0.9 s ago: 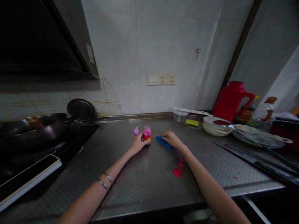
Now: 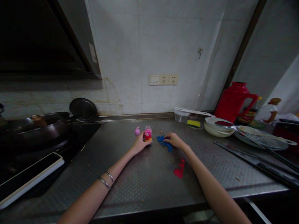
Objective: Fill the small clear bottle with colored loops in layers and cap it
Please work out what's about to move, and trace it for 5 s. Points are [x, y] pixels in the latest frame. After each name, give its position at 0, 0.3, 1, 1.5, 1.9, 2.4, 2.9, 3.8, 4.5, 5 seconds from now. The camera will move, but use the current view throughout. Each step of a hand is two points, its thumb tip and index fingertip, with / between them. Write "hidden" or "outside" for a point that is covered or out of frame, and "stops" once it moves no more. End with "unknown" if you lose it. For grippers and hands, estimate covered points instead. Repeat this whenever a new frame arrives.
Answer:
small bunch of blue loops: hidden hidden [165, 138] [155, 124] [146, 126] [148, 127] [149, 127] [148, 130] stops
right hand: [164, 140]/[163, 138] [165, 140]/[163, 140] [165, 139]/[165, 139] [157, 127]/[157, 127] [149, 127]/[148, 127] [149, 128]/[147, 128] [150, 125]/[147, 125] [143, 122]/[148, 129] [161, 138]/[158, 137] [161, 152]/[156, 150]

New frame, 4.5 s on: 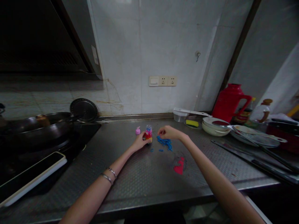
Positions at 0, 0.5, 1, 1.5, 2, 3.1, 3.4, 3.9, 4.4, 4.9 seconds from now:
small bunch of blue loops: hidden hidden hidden hidden hidden [162, 139] [162, 139] [161, 130] [147, 125] [148, 127]
right hand: [162, 137]/[158, 136] [162, 151]/[157, 149] [155, 152]/[150, 149] [157, 148]/[152, 148] [153, 124]/[149, 123] [162, 141]/[162, 138] [162, 141]/[162, 140] [161, 131]/[162, 131] [149, 126]/[149, 125] [150, 127]/[148, 126]

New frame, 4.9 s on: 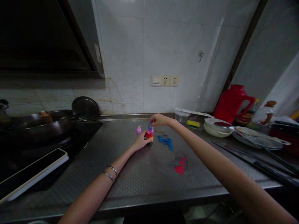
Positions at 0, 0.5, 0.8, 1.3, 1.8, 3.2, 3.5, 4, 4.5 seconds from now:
right hand: [151, 126]/[149, 125] [149, 121]/[151, 124] [147, 120]/[151, 127] [144, 123]/[149, 130] [154, 123]/[152, 124] [172, 144]/[167, 132] [171, 144]/[166, 132] [171, 143]/[168, 141] [172, 141]/[168, 140]

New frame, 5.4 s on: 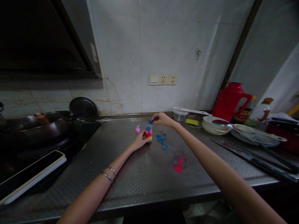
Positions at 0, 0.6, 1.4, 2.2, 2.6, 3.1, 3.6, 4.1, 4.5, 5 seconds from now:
bunch of blue loops: [150, 123] [148, 127] [148, 126] [148, 129] [148, 130] [149, 129] stops
right hand: [154, 123]/[152, 122] [150, 126]/[148, 125] [150, 122]/[148, 122] [142, 121]/[149, 129] [141, 122]/[147, 130] [145, 122]/[148, 127] [160, 126]/[157, 126] [174, 144]/[170, 143] [170, 140]/[166, 139] [166, 134]/[163, 133]

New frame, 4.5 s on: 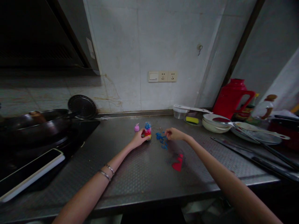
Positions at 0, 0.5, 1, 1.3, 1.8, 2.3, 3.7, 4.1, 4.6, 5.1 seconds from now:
right hand: [170, 138]/[165, 137] [165, 133]/[163, 131] [163, 134]/[160, 134] [159, 132]/[156, 133] [161, 135]/[158, 137] [157, 133]/[155, 134] [162, 134]/[158, 134] stops

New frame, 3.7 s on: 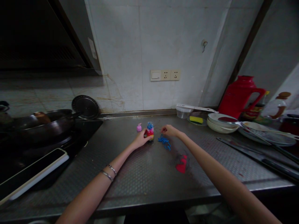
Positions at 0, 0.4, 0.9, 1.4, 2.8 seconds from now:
small bunch of blue loops: [164, 140] [164, 140] [164, 140] hidden [158, 124]

